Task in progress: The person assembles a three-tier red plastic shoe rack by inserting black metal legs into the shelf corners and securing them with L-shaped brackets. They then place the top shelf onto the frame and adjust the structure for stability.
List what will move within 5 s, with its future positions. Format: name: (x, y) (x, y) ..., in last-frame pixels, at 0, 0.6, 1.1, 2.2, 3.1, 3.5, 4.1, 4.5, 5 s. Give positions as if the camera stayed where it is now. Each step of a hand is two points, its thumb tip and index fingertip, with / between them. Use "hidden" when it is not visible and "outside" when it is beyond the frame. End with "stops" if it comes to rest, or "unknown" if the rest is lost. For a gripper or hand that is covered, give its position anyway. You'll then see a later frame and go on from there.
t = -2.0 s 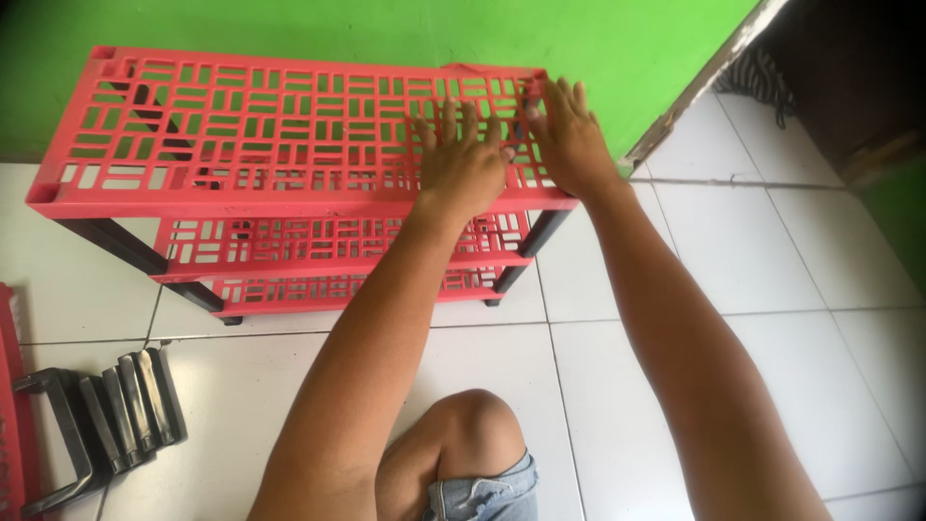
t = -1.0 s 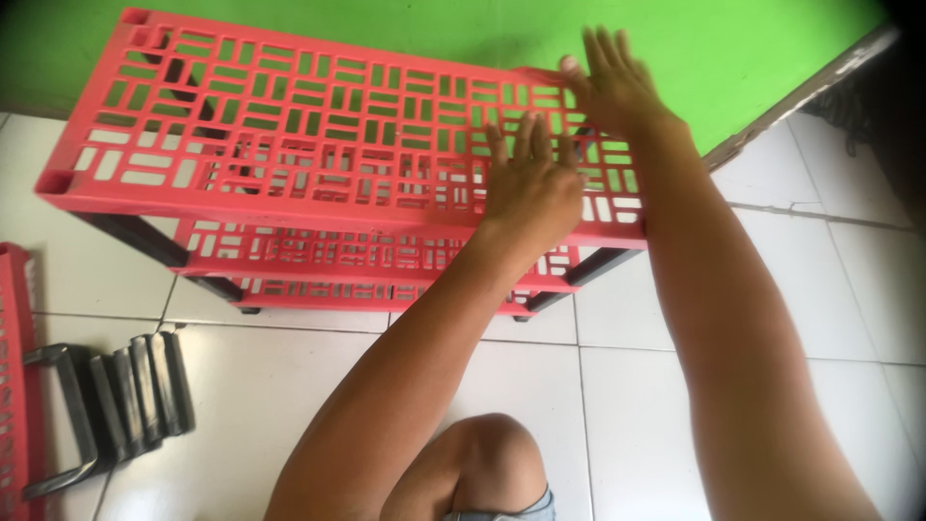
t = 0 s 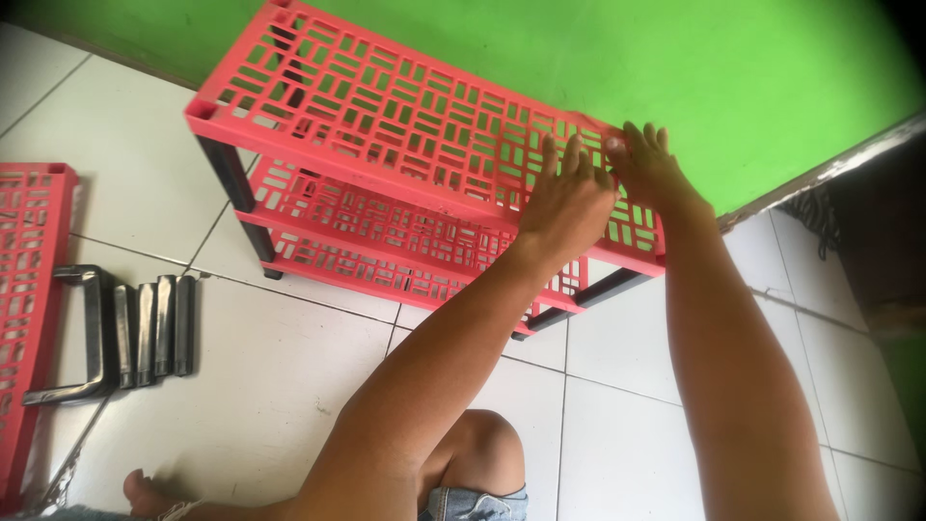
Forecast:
black square tube leg: (185, 324) (185, 324) (185, 324) (230, 312) (212, 293) (190, 284) (194, 301) (158, 308) (148, 209)
left hand: (597, 195)/(585, 191) (308, 182)/(305, 175) (76, 289)/(72, 278) (108, 381)/(104, 371) (95, 361)/(96, 338) (64, 350)/(58, 332) (30, 372)/outside outside outside
right hand: (612, 145)/(623, 132) (516, 141)/(524, 142) (274, 169)/(273, 154) (148, 372)/(174, 339) (139, 353)/(151, 326) (114, 351)/(106, 321) (102, 349)/(79, 315) (79, 379)/(83, 349) (61, 300)/(65, 269)

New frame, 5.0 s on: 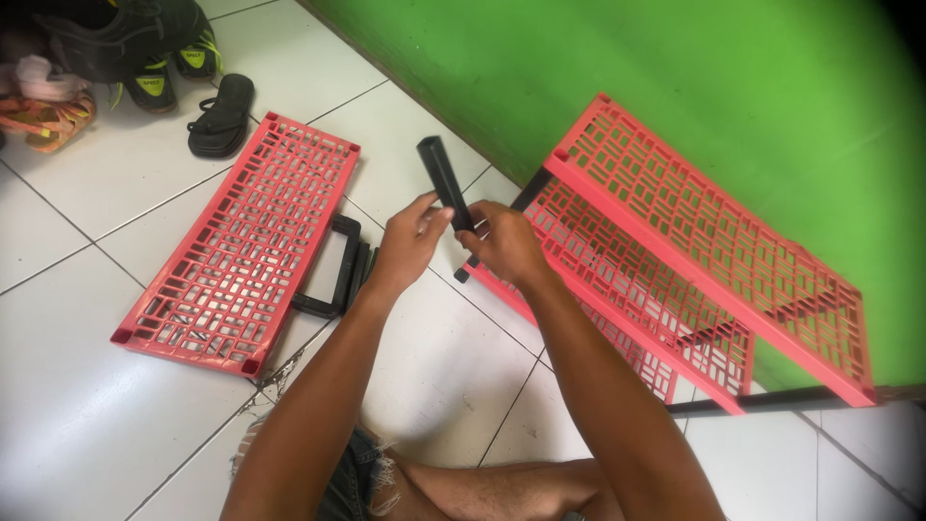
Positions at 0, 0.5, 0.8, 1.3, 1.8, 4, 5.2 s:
black square tube leg: (447, 188) (600, 52) (654, 45) (678, 17) (652, 6) (644, 24) (646, 32)
left hand: (451, 208)/(446, 188) (575, 97)/(582, 84) (595, 103)/(612, 69) (601, 86)/(638, 37) (597, 62)/(628, 19) (611, 24)/outside (383, 248)/(380, 224)
right hand: (462, 236)/(467, 218) (573, 113)/(581, 92) (615, 93)/(631, 71) (641, 58)/(658, 38) (630, 38)/(649, 17) (619, 54)/(634, 46) (464, 98)/(464, 87)

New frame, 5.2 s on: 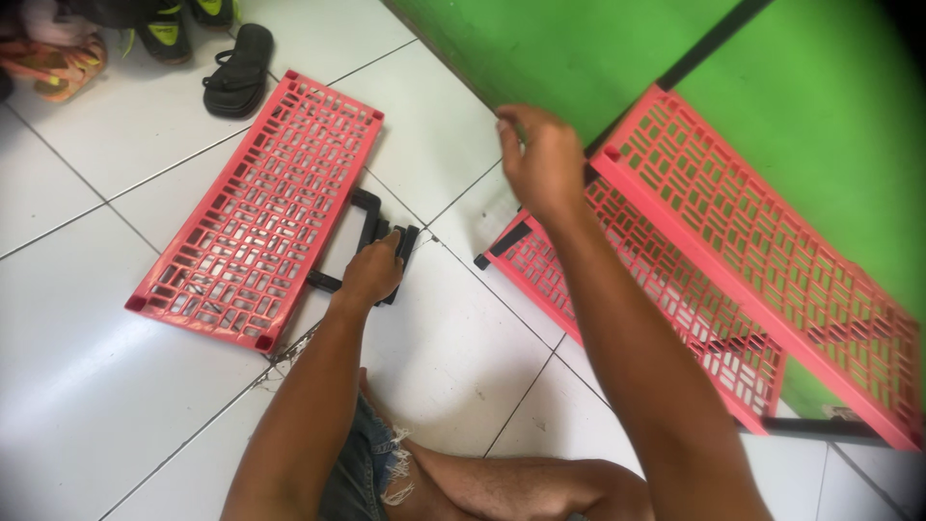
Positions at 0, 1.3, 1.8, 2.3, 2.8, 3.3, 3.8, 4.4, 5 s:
black square tube leg: (405, 253) (405, 244) (402, 246) (439, 182) (600, 130) (834, 200) outside outside outside
left hand: (397, 261)/(394, 234) (389, 266)/(389, 242) (399, 258)/(390, 239) (444, 211)/(427, 174) (590, 177)/(591, 122) (806, 254)/(842, 194) outside outside outside
right hand: (504, 123)/(504, 110) (398, 281)/(412, 267) (397, 276)/(411, 262) (441, 230)/(453, 206) (583, 205)/(602, 161) (798, 264)/(831, 228) outside outside outside

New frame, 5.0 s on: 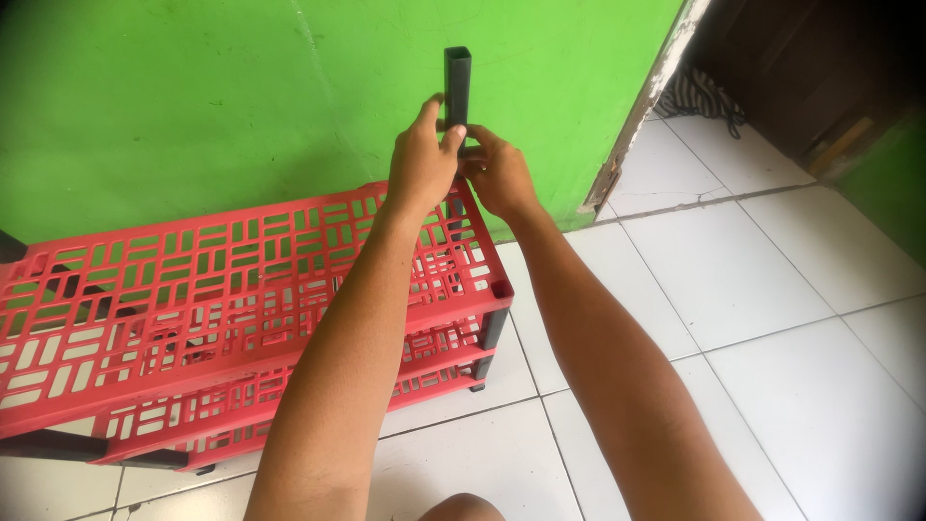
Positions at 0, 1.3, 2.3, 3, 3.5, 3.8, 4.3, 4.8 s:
black square tube leg: (457, 107) (461, 129) (485, 117) stops
left hand: (459, 126)/(446, 94) (453, 177)/(441, 163) (273, 307)/(266, 267) outside outside outside outside outside
right hand: (463, 165)/(461, 134) (462, 165)/(461, 160) (298, 285)/(299, 245) outside outside outside outside outside

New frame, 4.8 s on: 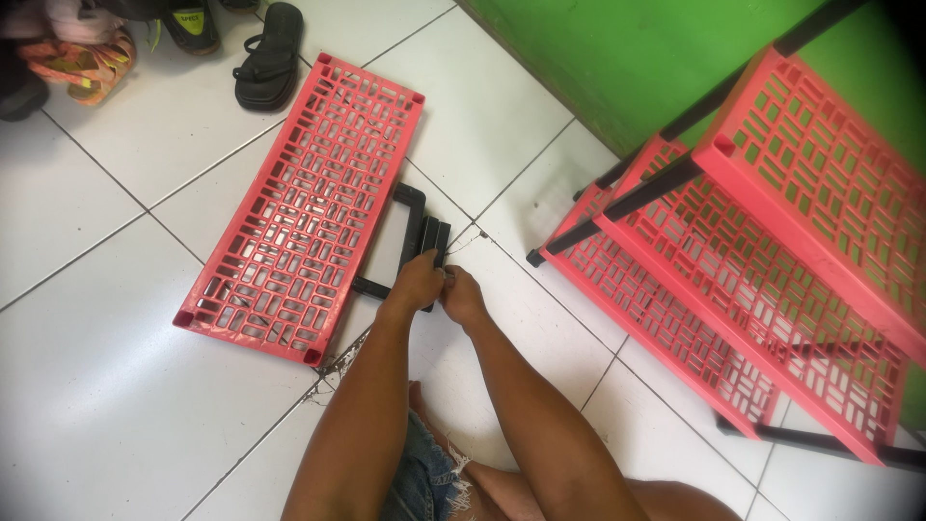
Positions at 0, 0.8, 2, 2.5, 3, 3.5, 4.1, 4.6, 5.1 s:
black square tube leg: (440, 249) (442, 268) (503, 240) (648, 251) (861, 318) outside outside outside outside
left hand: (438, 271)/(431, 250) (434, 259)/(430, 249) (515, 261)/(509, 244) (688, 291)/(689, 260) outside outside outside outside outside
right hand: (440, 286)/(447, 269) (434, 291)/(447, 280) (516, 285)/(525, 253) (671, 321)/(679, 285) (913, 413)/outside outside outside outside outside

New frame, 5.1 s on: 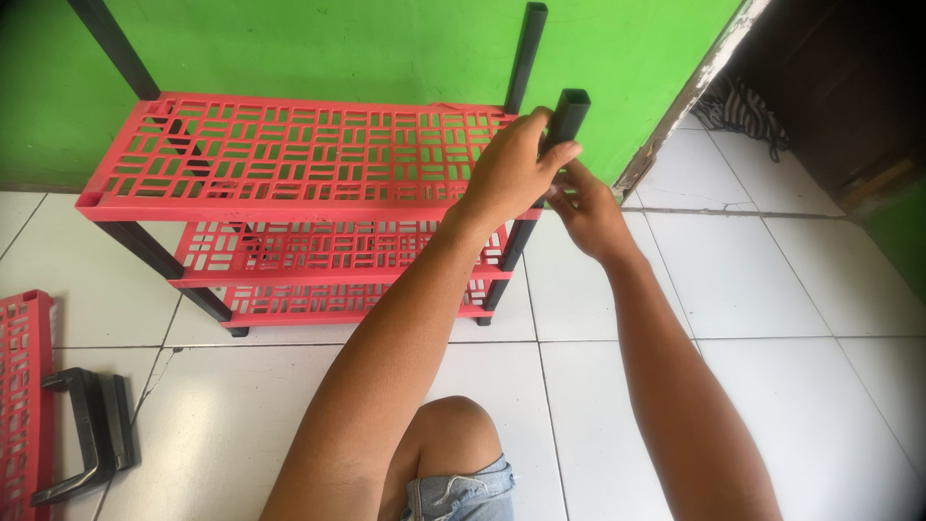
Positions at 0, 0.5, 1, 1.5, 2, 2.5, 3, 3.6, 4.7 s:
left hand: (577, 145)/(554, 137) (575, 147)/(552, 143) (564, 152)/(542, 151) (514, 193)/(499, 180) (345, 234)/(346, 231) (105, 317)/(110, 304) outside outside/(3, 449) (28, 462)/(30, 439)
right hand: (548, 184)/(550, 158) (546, 178)/(547, 162) (543, 179)/(542, 165) (542, 205)/(555, 181) (352, 238)/(349, 227) (84, 321)/(85, 308) outside outside (55, 476)/(66, 444)

